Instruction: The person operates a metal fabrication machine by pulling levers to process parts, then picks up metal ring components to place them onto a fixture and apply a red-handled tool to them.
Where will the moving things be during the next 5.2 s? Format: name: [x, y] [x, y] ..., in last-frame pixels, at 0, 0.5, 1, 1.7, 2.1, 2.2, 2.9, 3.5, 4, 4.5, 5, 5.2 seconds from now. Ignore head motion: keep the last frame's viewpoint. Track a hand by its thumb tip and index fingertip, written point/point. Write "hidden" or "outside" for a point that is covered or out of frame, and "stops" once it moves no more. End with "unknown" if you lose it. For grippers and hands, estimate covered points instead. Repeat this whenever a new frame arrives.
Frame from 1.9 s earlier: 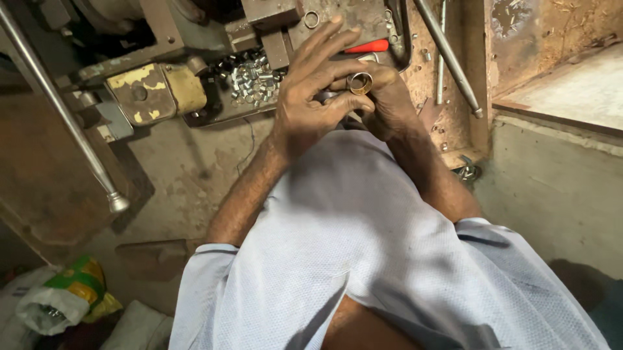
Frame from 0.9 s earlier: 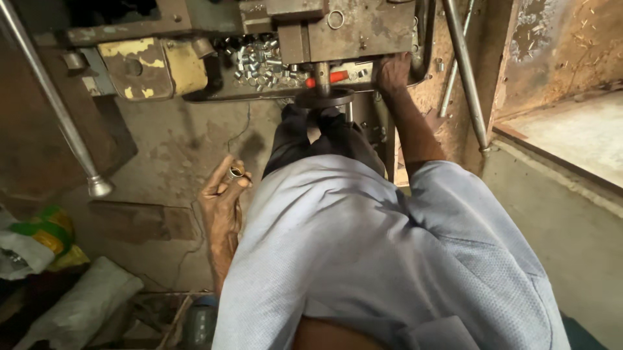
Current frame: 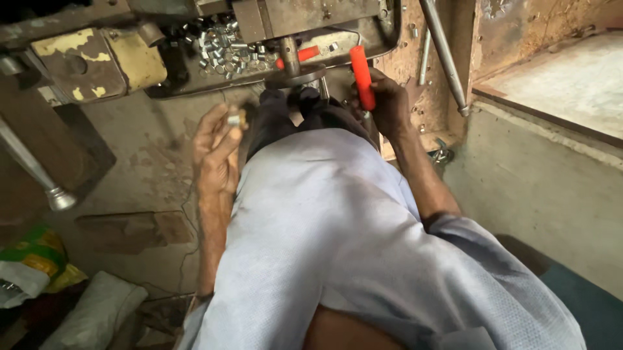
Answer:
red plastic tool handle: [362, 77] [315, 141] [281, 173] [269, 185] [282, 171] [304, 152] [290, 164] [333, 129] [317, 152] [312, 156] stops
metal ring: [234, 120] [292, 98] [297, 102] [292, 106] [296, 98] [307, 91] [316, 95] [299, 80] [302, 94] [304, 96] stops
left hand: [237, 131]/[224, 106] [287, 110]/[291, 79] [297, 115]/[293, 85] [300, 117]/[294, 103] [304, 116]/[292, 75] [312, 126]/[284, 62] [324, 118]/[325, 75] [306, 92]/[291, 59] [311, 109]/[302, 79] [313, 111]/[307, 86] stops
right hand: [376, 86]/[358, 75] [351, 108]/[357, 75] [339, 106]/[344, 85] [341, 106]/[336, 91] [342, 103]/[339, 90] [341, 102]/[346, 81] [332, 120]/[335, 88] [371, 89]/[380, 62] [350, 104]/[356, 77] [343, 110]/[347, 84] stops

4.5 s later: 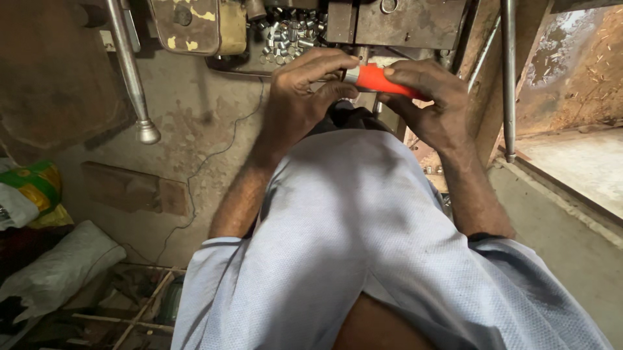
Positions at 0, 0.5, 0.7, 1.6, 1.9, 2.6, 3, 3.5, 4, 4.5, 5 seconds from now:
red plastic tool handle: [388, 82] [386, 85] [386, 88] [381, 83] [383, 86] [368, 91] [369, 96] [380, 94] [404, 67] [404, 71] [400, 85]
metal ring: [351, 74] [350, 79] [346, 80] [339, 73] [342, 80] [335, 79] [335, 83] [347, 81] [364, 65] [365, 66] [366, 77]
left hand: [356, 91]/[357, 64] [353, 92]/[353, 66] [350, 91]/[353, 67] [350, 89]/[351, 63] [349, 94]/[353, 68] [344, 91]/[348, 67] [346, 97]/[349, 73] [350, 93]/[361, 65] [359, 81]/[369, 45] [371, 80]/[373, 52] [369, 103]/[372, 56]
right hand: [380, 100]/[391, 74] [381, 101]/[388, 76] [380, 101]/[386, 74] [371, 96]/[374, 69] [375, 96]/[378, 68] [361, 101]/[370, 78] [360, 104]/[371, 82] [369, 101]/[380, 77] [413, 73]/[411, 64] [410, 72]/[411, 64] [397, 92]/[411, 72]

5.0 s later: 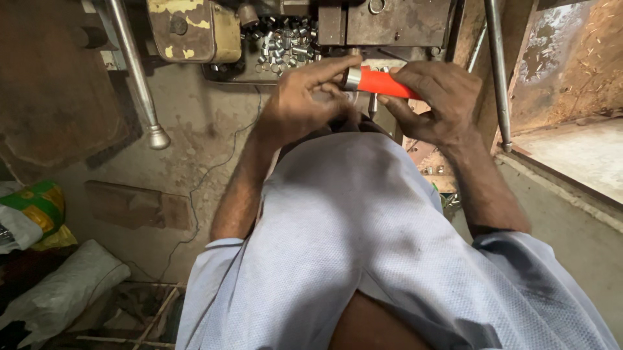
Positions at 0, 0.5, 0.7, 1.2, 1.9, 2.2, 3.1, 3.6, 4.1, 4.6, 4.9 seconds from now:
red plastic tool handle: [387, 85] [366, 117] [361, 126] [350, 132] [291, 163] [298, 170] [317, 163] [413, 113] [408, 91] [417, 55] [417, 55]
metal ring: [352, 79] [347, 115] [344, 122] [346, 126] [346, 124] [348, 124] [357, 110] [308, 95] hidden hidden hidden
left hand: [357, 104]/[358, 57] [355, 131]/[350, 105] [349, 138]/[346, 114] [350, 140]/[347, 117] [352, 139]/[349, 116] [348, 139]/[350, 114] [348, 128]/[350, 103] [317, 101]/[315, 80] [293, 87]/[288, 83] [232, 115]/[234, 118] [237, 143]/[243, 146]
right hand: [385, 92]/[398, 72] [367, 128]/[363, 110] [363, 133]/[363, 116] [363, 136]/[364, 117] [361, 134]/[365, 116] [366, 133]/[378, 113] [389, 113]/[403, 93] [451, 77]/[446, 82] [406, 81]/[406, 83] [482, 111]/[489, 117] [449, 143]/[458, 153]

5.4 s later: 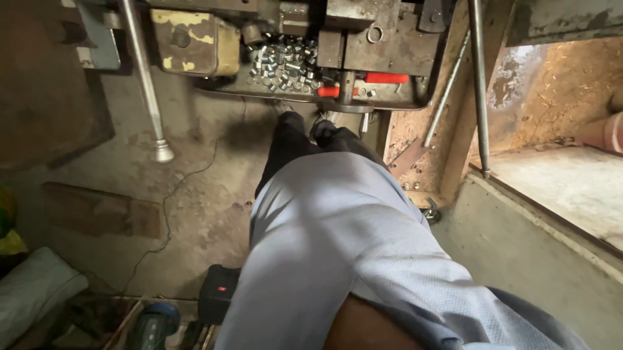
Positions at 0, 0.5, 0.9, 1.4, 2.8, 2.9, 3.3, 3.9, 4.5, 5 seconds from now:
metal ring: [374, 34] [374, 34] [385, 14] outside outside outside hidden hidden hidden hidden
metal ring: hidden hidden hidden hidden hidden hidden outside [425, 40] [430, 28] [398, 31]
long steel lever with knob: [143, 70] [143, 70] [141, 9] outside outside outside outside outside outside outside
left hand: [201, 143]/[219, 145] [149, 144]/[164, 127] [203, 92]/[148, 56] [231, 116]/[172, 73] [172, 106]/[163, 91] [169, 101]/[160, 86] [140, 86]/[135, 74] [125, 64]/[119, 54] [117, 60]/[115, 53] [124, 49]/[115, 37]
right hand: [414, 161]/[414, 170] [416, 103]/[419, 96] [382, 26]/outside outside outside outside [447, 5]/outside [448, 44]/[428, 43] [455, 30]/[435, 41] [415, 36]/[395, 45]

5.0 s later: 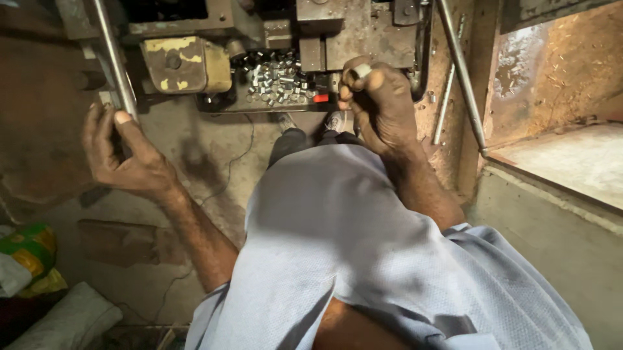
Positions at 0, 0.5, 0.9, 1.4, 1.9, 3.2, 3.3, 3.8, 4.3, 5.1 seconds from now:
metal ring: [361, 73] [338, 86] [329, 95] [324, 96] [323, 99] [335, 96] [333, 95] [326, 96] [327, 95] [297, 117]
long steel lever with knob: [113, 54] [135, 88] stops
left hand: [120, 116]/[112, 107] [261, 125]/[265, 106] [311, 101]/[330, 90] [307, 99]/[334, 96] [309, 105]/[327, 92] [329, 116]/[322, 101] [328, 112]/[321, 99] [326, 112]/[321, 100] [326, 115]/[322, 107] [301, 130]/[295, 124]
right hand: [378, 76]/[361, 85] [338, 102]/[349, 90] [331, 120]/[372, 97] [328, 112]/[363, 87] [321, 118]/[326, 102] [351, 101]/[345, 101] [349, 96]/[344, 97] [342, 94]/[335, 99] [339, 103]/[339, 99] [385, 12]/[385, 9]

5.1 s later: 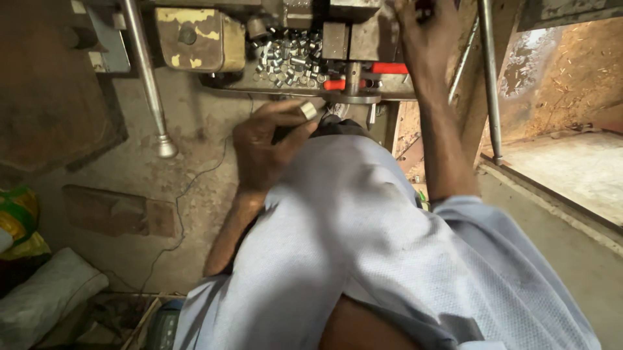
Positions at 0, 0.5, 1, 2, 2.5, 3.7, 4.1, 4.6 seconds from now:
metal ring: [308, 111] [292, 103] [287, 95] [291, 94] [296, 103] hidden hidden hidden
metal ring: hidden hidden hidden [392, 66] [377, 68] [339, 79] [340, 80] [312, 99]
left hand: [311, 124]/[304, 117] [296, 114]/[266, 85] [290, 106]/[285, 80] [274, 90]/[299, 82] [294, 110]/[299, 91] [327, 92]/[331, 88] [326, 91]/[332, 92] [309, 105]/[305, 97]
right hand: [403, 10]/[403, 7] outside unknown

